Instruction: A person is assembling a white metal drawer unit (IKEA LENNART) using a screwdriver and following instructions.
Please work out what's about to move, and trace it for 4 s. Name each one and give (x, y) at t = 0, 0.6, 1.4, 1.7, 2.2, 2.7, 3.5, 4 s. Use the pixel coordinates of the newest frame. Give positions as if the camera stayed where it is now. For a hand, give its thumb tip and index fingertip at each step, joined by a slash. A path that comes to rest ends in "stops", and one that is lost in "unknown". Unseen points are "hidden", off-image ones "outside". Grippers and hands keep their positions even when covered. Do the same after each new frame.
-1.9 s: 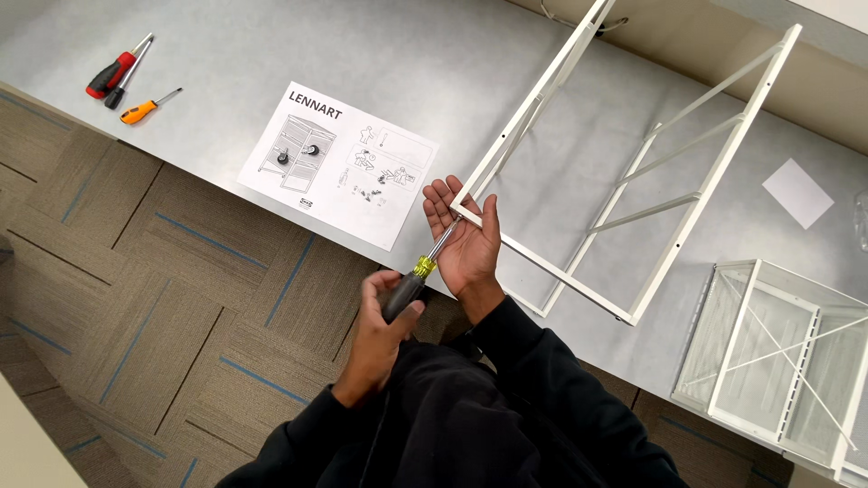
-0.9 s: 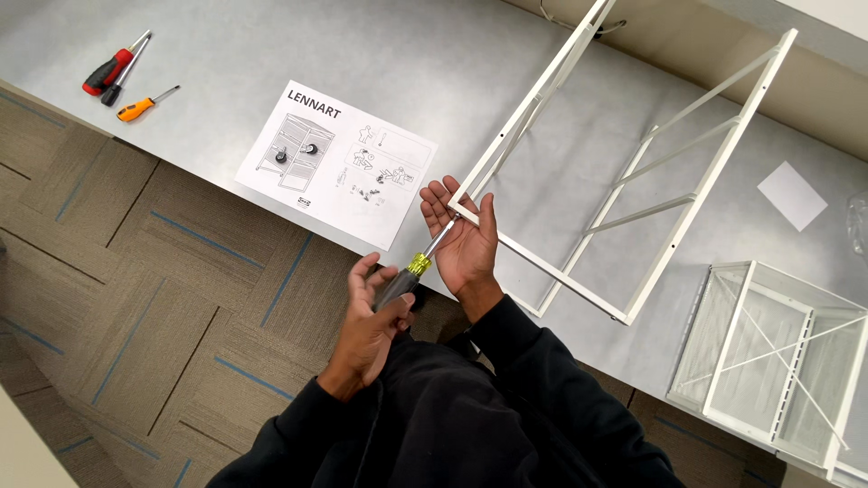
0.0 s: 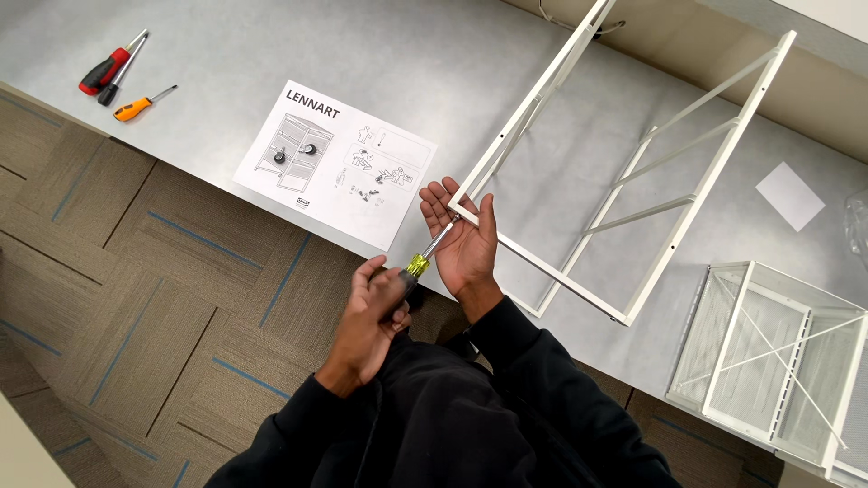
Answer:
screwdriver with black and yellow-green handle: (412, 270) (414, 263) (346, 288) (324, 301) (382, 292) (480, 332) (460, 328) (465, 331)
white metal drawer unit frame: (614, 172) (614, 172) (614, 172) (614, 172) (614, 172) (587, 169) (547, 148) (547, 150)
small metal screw: (454, 218) (457, 222) (431, 257) hidden hidden hidden hidden hidden
left hand: (398, 285)/(389, 264) (390, 275)/(406, 269) (327, 309)/(335, 300) (307, 322)/(315, 312) (361, 308)/(369, 298) (449, 345)/(462, 328) (437, 351)/(443, 325) (439, 353)/(445, 326)
right hand: (492, 194)/(447, 180) (494, 194)/(449, 180) (441, 229)/(419, 237) (428, 195)/(410, 205) (499, 269)/(478, 268) (650, 310)/(597, 280) (558, 277)/(510, 263) (556, 276)/(510, 262)

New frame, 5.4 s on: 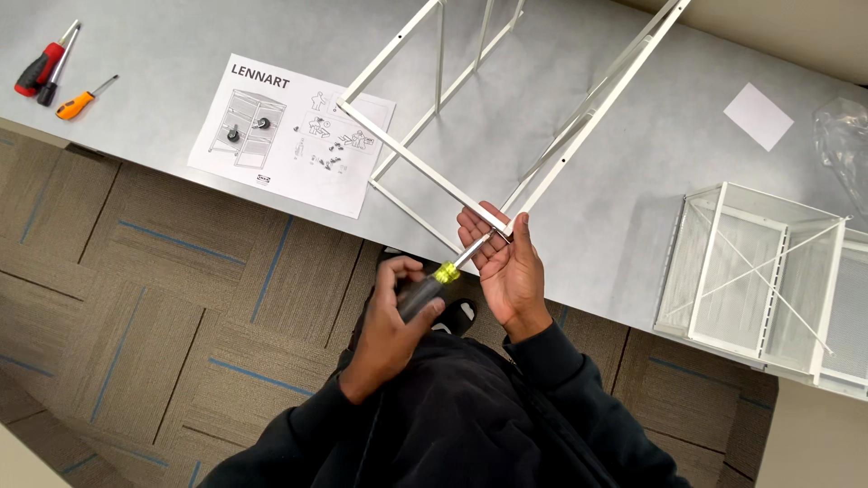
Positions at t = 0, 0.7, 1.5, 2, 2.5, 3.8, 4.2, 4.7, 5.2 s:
small metal screw: (492, 233) (489, 233) (487, 229) (487, 229) (489, 232) (490, 231) (490, 231) (490, 233) (491, 253)
left hand: (436, 293)/(417, 272) (416, 274)/(408, 270) (427, 290)/(413, 266) (425, 288)/(405, 261) (425, 290)/(412, 266) (429, 287)/(425, 277) (443, 299)/(431, 283) (442, 299)/(433, 279) (412, 295)/(417, 278)
right hand: (526, 213)/(482, 204) (515, 194)/(463, 193) (513, 188)/(457, 188) (520, 187)/(458, 187) (519, 187)/(457, 188) (512, 188)/(458, 187) (515, 190)/(458, 189) (518, 191)/(461, 190) (528, 219)/(471, 207)

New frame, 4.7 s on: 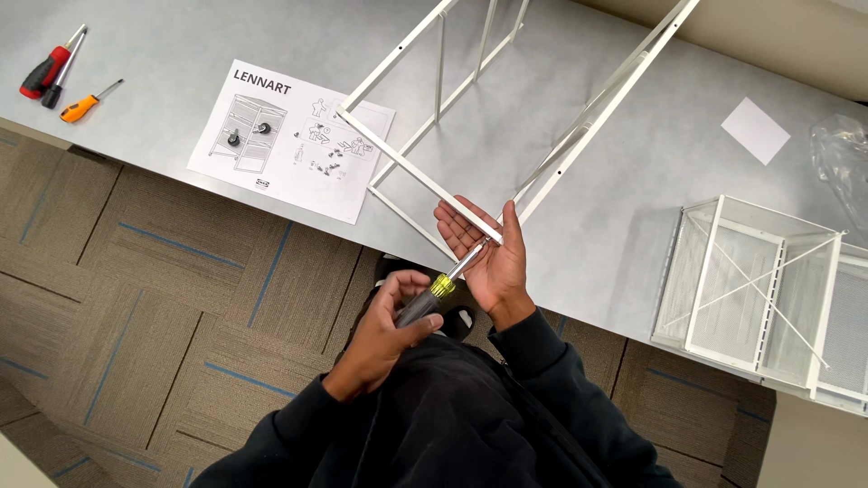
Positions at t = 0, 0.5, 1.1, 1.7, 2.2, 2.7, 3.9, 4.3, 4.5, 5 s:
screwdriver with black and yellow-green handle: (439, 289) (420, 287) (328, 258) (321, 248) (439, 269) (501, 299) (613, 263) (561, 293) (523, 313) (520, 311)
white metal drawer unit frame: (507, 95) (506, 100) (500, 88) (500, 88) (500, 88) (506, 104) (549, 95) (535, 85) stops
small metal screw: (486, 241) (486, 260) (405, 237) hidden hidden hidden hidden hidden hidden hidden
left hand: (436, 307)/(427, 287) (406, 302)/(411, 285) (316, 273)/(322, 260) (307, 265)/(313, 250) (435, 287)/(440, 267) (510, 235)/(505, 220) (398, 139)/(420, 142) (386, 114)/(380, 98) (484, 250)/(483, 247) (510, 293)/(512, 295)
right hand: (514, 200)/(457, 198) (524, 228)/(467, 215) (402, 216)/(388, 221) (395, 181)/(369, 191) (448, 255)/(436, 253) (508, 275)/(494, 275) (603, 231)/(608, 234) (577, 267)/(557, 271) (533, 282)/(518, 281) (528, 279)/(511, 275)

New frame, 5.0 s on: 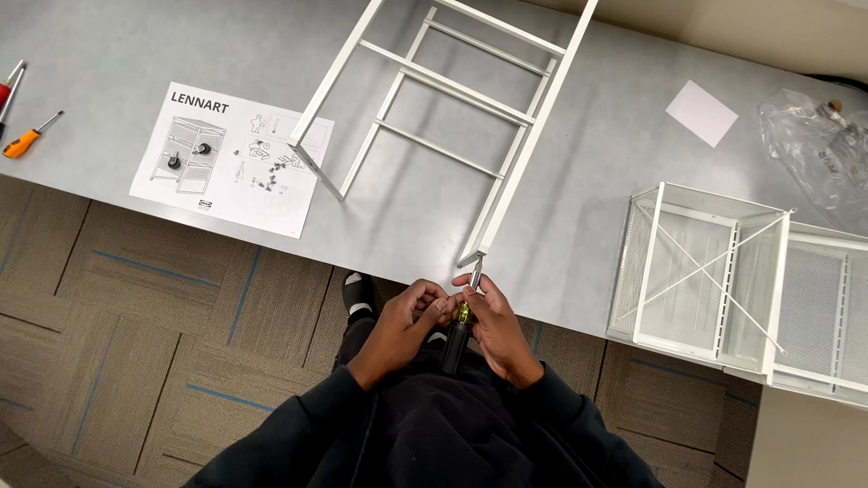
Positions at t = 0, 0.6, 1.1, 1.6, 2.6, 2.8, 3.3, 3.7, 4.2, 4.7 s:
screwdriver with black and yellow-green handle: (461, 317) (463, 314) (453, 297) (404, 295) (384, 284) (384, 281) (386, 273) (386, 275) (386, 271) (393, 272)
white metal drawer unit frame: (452, 92) (452, 92) (456, 94) (431, 102) (415, 83) (414, 83) (416, 78) (416, 76) (418, 74) (416, 67)
small metal screw: hidden hidden (493, 249) (493, 249) (427, 238) (431, 235) (433, 232) stops
left hand: (446, 300)/(451, 301) (446, 303)/(442, 299) (445, 318)/(435, 308) (389, 306)/(388, 319) (370, 299)/(355, 282) (371, 296)/(350, 278) (362, 289)/(354, 278) (371, 290)/(359, 281) (364, 283)/(355, 277) (374, 285)/(364, 278)
right hand: (465, 285)/(452, 281) (469, 283)/(455, 280) (506, 241)/(491, 237) (459, 235)/(432, 228) (448, 222)/(426, 219) (448, 220)/(426, 218) (454, 217)/(430, 215) (455, 215)/(430, 213) (458, 202)/(424, 208) (466, 188)/(419, 200)

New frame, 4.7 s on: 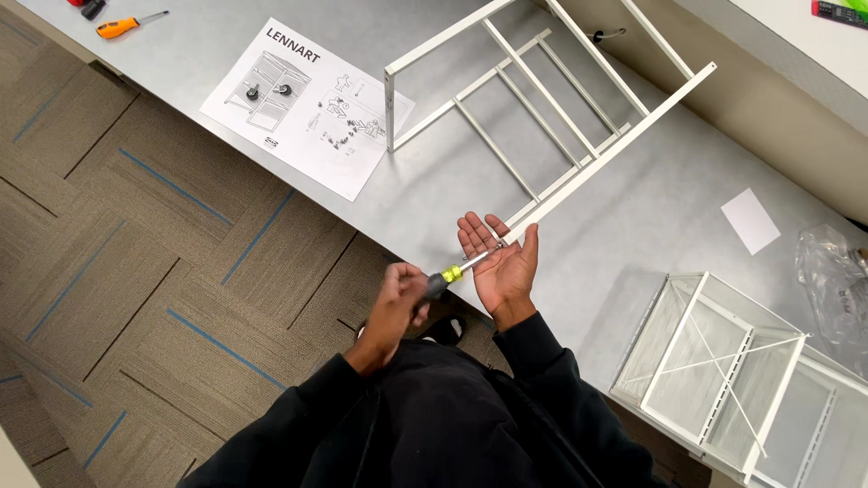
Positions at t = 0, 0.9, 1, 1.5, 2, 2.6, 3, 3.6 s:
screwdriver with black and yellow-green handle: (448, 277) (446, 272) (450, 275) (452, 277) (448, 270) (388, 268) (312, 216) (298, 191)
white metal drawer unit frame: (536, 102) (539, 98) (539, 99) (541, 97) (539, 97) (539, 119) stops
small metal screw: (495, 248) (497, 248) (500, 248) (500, 249) (498, 247) (434, 232) (403, 225) hidden
left hand: (429, 284)/(417, 274) (429, 279)/(421, 270) (434, 287)/(422, 275) (427, 279)/(430, 280) (426, 278)/(432, 268) (362, 275)/(373, 267) (287, 225)/(300, 222) (275, 199)/(285, 196)
right hand: (538, 224)/(490, 219) (541, 227)/(493, 228) (542, 226)/(495, 229) (548, 230)/(497, 221) (533, 232)/(494, 219) (489, 280)/(473, 282) (399, 206)/(391, 212) (411, 203)/(409, 204)

